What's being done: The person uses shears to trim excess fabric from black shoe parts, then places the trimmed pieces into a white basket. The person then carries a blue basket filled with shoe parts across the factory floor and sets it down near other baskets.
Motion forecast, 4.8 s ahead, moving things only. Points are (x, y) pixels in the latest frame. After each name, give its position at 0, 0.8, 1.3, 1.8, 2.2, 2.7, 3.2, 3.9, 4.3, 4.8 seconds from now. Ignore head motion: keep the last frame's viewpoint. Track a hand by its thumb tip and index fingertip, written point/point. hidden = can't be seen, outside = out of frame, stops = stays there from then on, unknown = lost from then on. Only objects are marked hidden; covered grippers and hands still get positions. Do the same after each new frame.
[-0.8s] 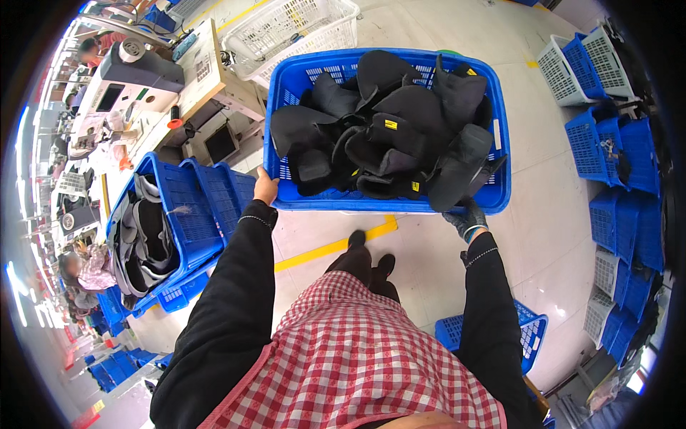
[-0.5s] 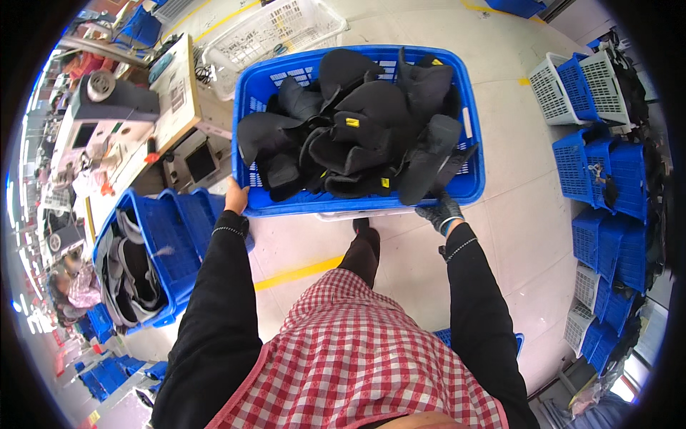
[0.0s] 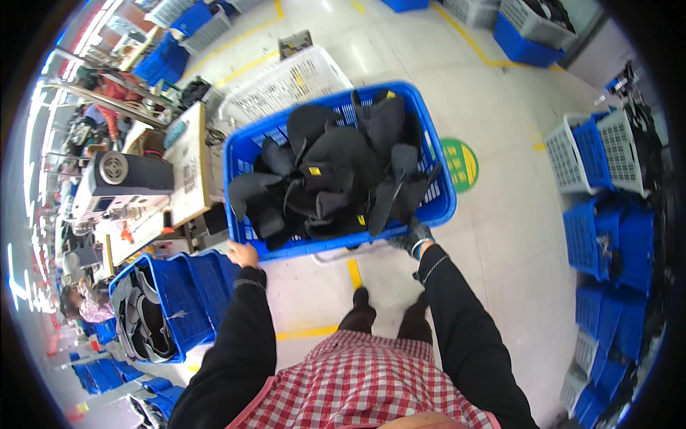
blue basket of black shoe parts: (337, 172) (348, 177) (375, 170) stops
large white plastic basket: (284, 88) (284, 88) (284, 88) (284, 88) (284, 88) (284, 88) (327, 98) (339, 102) (347, 104) (345, 91)
wooden folding stool with black straps: (295, 44) (295, 44) (295, 44) (295, 44) (295, 44) (295, 44) (295, 44) (342, 53) (380, 51) (387, 54)
left hand: (247, 245)/(230, 242) (363, 242)/(362, 250) (427, 89)/(428, 103) (419, 112)/(424, 114) (422, 97)/(423, 96) (395, 104)/(396, 107) (386, 133)/(385, 142) (388, 140)/(383, 151) (381, 147)/(376, 156) (355, 128)/(355, 136)
right hand: (413, 213)/(400, 219) (493, 145)/(487, 153) (549, 125)/(547, 131) (487, 66)/(486, 71) (412, 23)/(412, 25) (377, 47)/(370, 47) (337, 68)/(332, 68) (369, 58)/(361, 53) (396, 45)/(393, 41) (396, 52)/(389, 48)

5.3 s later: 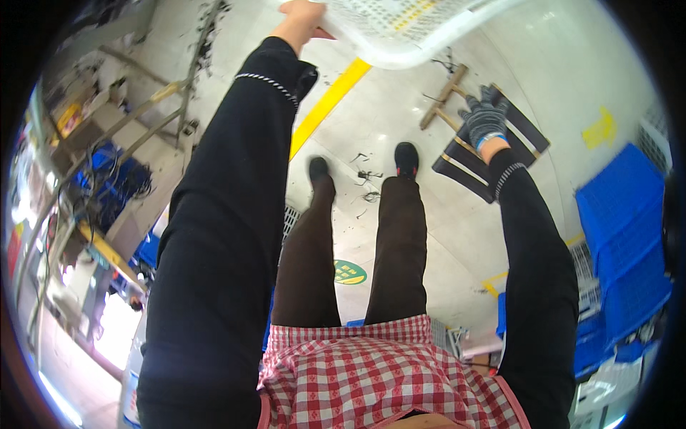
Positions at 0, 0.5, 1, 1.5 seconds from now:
large white plastic basket: (413, 19) outside hidden hidden
wooden folding stool with black straps: (488, 142) (468, 158) outside hidden
left hand: (325, 12)/(317, 8) outside unknown
right hand: (471, 112)/(465, 93) (443, 132)/(445, 129) outside unknown

